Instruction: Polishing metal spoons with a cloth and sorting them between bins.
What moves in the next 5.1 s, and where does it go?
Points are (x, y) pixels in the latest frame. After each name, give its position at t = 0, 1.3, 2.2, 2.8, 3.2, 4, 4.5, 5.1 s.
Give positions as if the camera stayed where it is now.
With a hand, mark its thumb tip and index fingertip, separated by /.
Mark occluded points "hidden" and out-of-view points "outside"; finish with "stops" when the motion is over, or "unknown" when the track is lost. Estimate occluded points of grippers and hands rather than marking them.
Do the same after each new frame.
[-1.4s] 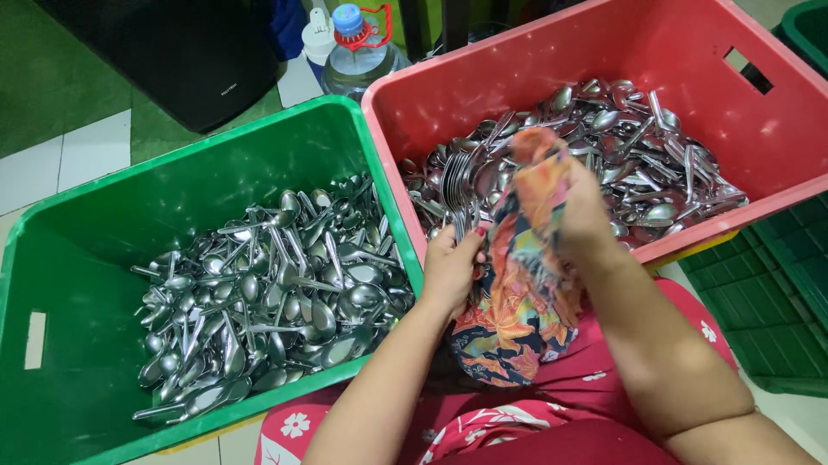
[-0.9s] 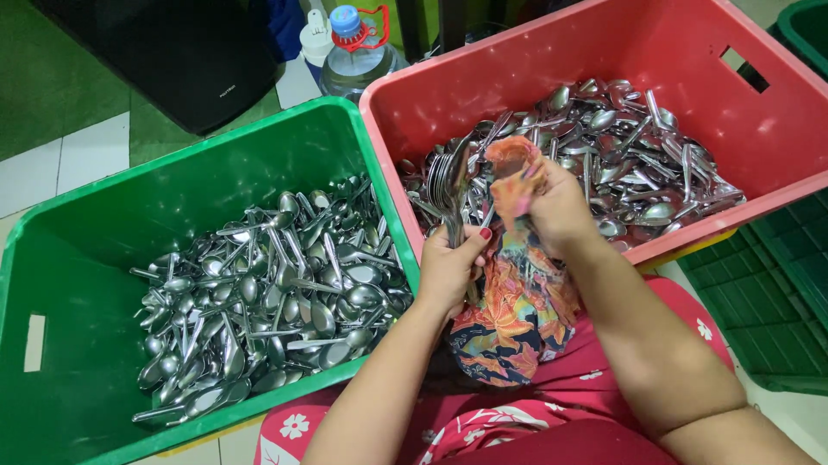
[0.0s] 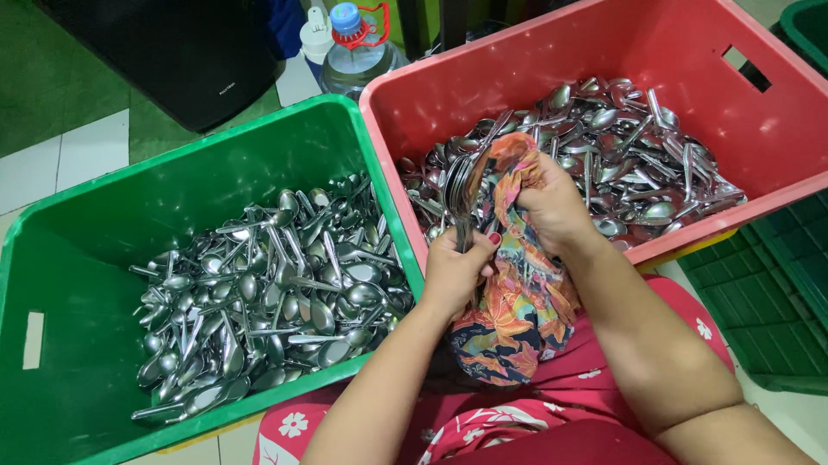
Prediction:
bunch of metal spoons: (462, 207) (446, 203) (438, 199) (470, 204) (475, 206) (464, 208) (474, 207) (467, 210)
metal spoon: (494, 213) (523, 175) (507, 138) hidden hidden hidden hidden hidden
metal spoon: hidden hidden hidden hidden (491, 197) (512, 196) stops
left hand: (494, 236)/(488, 245) (485, 225)/(477, 238) (437, 208)/(471, 217) (466, 218)/(496, 231) (479, 224)/(495, 235) (495, 236)/(485, 249) stops
right hand: (498, 192)/(505, 165) (527, 158)/(523, 175) (500, 210)/(482, 177) (512, 188)/(515, 155) (507, 187)/(515, 166) (510, 180)/(533, 143) (544, 161)/(542, 145) (531, 166)/(514, 174)

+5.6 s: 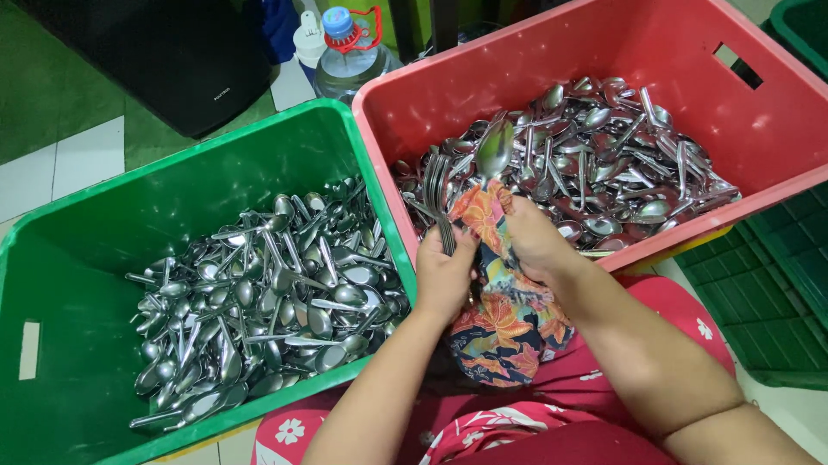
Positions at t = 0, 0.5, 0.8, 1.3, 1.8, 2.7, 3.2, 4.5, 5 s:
floral cloth: (507, 297) (516, 285) (509, 295) (510, 293) (515, 288) (522, 284) (517, 279) (506, 296) (519, 285)
bunch of metal spoons: (439, 207) (444, 208) (434, 207) (453, 209) (485, 213) (469, 198) (464, 196) (444, 188) (446, 187)
metal spoon: (486, 183) (531, 164) (510, 140) (382, 258) (363, 317) stops
metal spoon: hidden hidden hidden hidden hidden (512, 206) (506, 198) (488, 189) (532, 166)
left hand: (472, 230)/(468, 245) (476, 225)/(471, 242) (471, 222)/(462, 237) (464, 236)/(474, 242) (485, 242)/(509, 249) (493, 234)/(488, 250) (486, 233)/(480, 249) (471, 223)/(470, 240) (480, 229)/(470, 246)
right hand: (476, 205)/(470, 212) (519, 170)/(516, 173) (476, 216)/(473, 194) (491, 206)/(478, 177) (492, 185)/(496, 167) (526, 162)/(527, 164) (505, 184)/(525, 142) (479, 204)/(477, 204) (526, 174)/(525, 161)

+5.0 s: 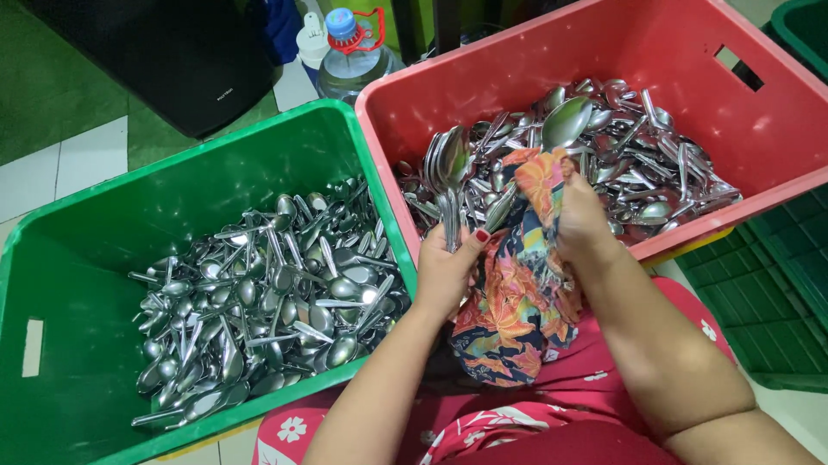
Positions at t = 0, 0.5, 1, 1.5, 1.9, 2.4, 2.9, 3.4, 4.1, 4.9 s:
floral cloth: (520, 284) (513, 298) (522, 278) (525, 282) (522, 277) (526, 284) (521, 285) (509, 295) (520, 285) (513, 299)
bunch of metal spoons: (448, 186) (450, 187) (457, 189) (477, 194) (468, 195) (466, 196) (459, 192) (443, 186) (444, 187) (456, 191)
metal spoon: (533, 165) (477, 130) hidden hidden hidden hidden hidden hidden hidden hidden
metal spoon: hidden hidden (490, 194) (518, 202) (510, 197) (515, 204) (508, 203) (492, 188) (533, 167) (394, 251)
left hand: (481, 228)/(470, 245) (452, 218)/(471, 239) (475, 228)/(480, 237) (496, 239)/(494, 249) (488, 237)/(485, 247) (487, 238)/(486, 248) (481, 233)/(481, 246) (470, 229)/(471, 242) (484, 230)/(471, 243) (461, 223)/(478, 243)
right hand: (527, 173)/(526, 161) (503, 236)/(474, 204) (536, 170)/(537, 151) (555, 165)/(543, 171) (510, 184)/(535, 132) (556, 152)/(540, 170) (545, 174)/(524, 185) (477, 212)/(484, 221) (522, 181)/(522, 171) (499, 229)/(475, 199)

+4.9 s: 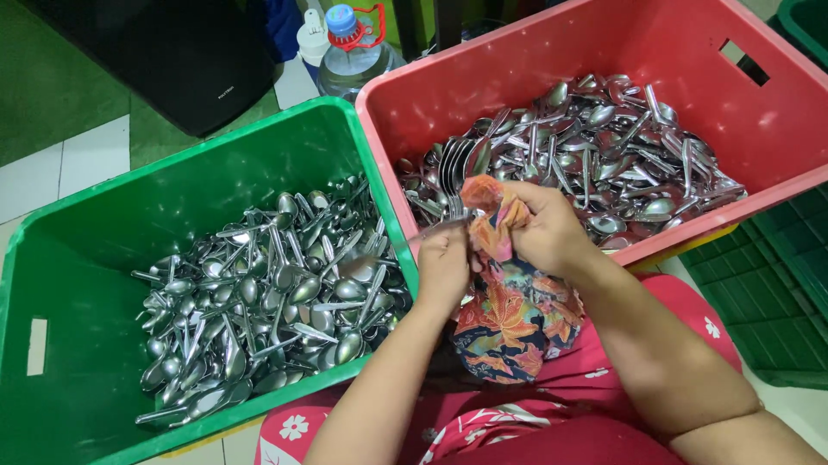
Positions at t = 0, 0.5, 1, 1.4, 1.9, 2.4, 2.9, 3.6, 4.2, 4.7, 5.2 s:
floral cloth: (515, 297) (526, 281) (530, 282) (525, 276) (531, 281) (524, 281) (516, 289) (523, 281) (517, 294) (525, 278) (529, 282)
bunch of metal spoons: (458, 187) (466, 191) (484, 199) (468, 195) (473, 198) (466, 194) (458, 191) (453, 190) (451, 190) (454, 190) (487, 199)
metal spoon: (395, 248) (302, 317) (302, 317) (302, 317) (302, 317) (302, 317) (302, 317) (302, 317) (302, 317) (302, 317) hidden
metal spoon: hidden (507, 199) (524, 201) (512, 197) (523, 203) (511, 197) (502, 186) (545, 159) (516, 130) (370, 314) (370, 314)
metal spoon: hidden hidden hidden hidden hidden hidden hidden hidden hidden (474, 196) (517, 207)
left hand: (463, 220)/(480, 240) (486, 230)/(487, 236) (499, 238)/(499, 251) (488, 234)/(488, 248) (489, 237)/(489, 252) (482, 234)/(483, 251) (481, 231)/(481, 250) (482, 229)/(474, 245) (466, 221)/(471, 233) (470, 227)/(479, 228) (496, 238)/(499, 246)
right hand: (500, 226)/(476, 196) (511, 190)/(519, 152) (544, 155)/(538, 159) (513, 176)/(530, 138) (576, 153)/(561, 160) (554, 166)/(523, 176) (502, 189)/(496, 189) (540, 163)/(539, 161) (500, 215)/(485, 199) (528, 170)/(531, 155) (531, 162)/(528, 165)

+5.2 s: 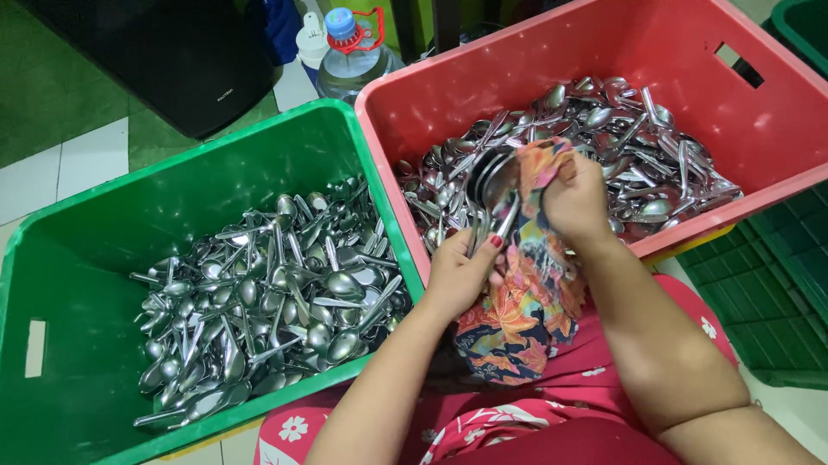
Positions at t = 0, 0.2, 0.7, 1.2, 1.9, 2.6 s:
floral cloth: (528, 282) (528, 282) (524, 277) (526, 281) (512, 292) (522, 282)
bunch of metal spoons: (485, 199) (486, 199) (468, 195) (463, 196) (453, 194) (452, 194)
metal spoon: (515, 207) (517, 204) (512, 201) (511, 203) (498, 191) (542, 162)
left hand: (495, 238)/(498, 246) (496, 238)/(496, 251) (488, 232)/(488, 245) (480, 235)/(480, 248) stops
right hand: (529, 162)/(526, 165) (545, 164)/(532, 168) (513, 170)/(533, 140) (568, 168)/(552, 167) (495, 197)/(497, 198) (544, 169)/(537, 158)

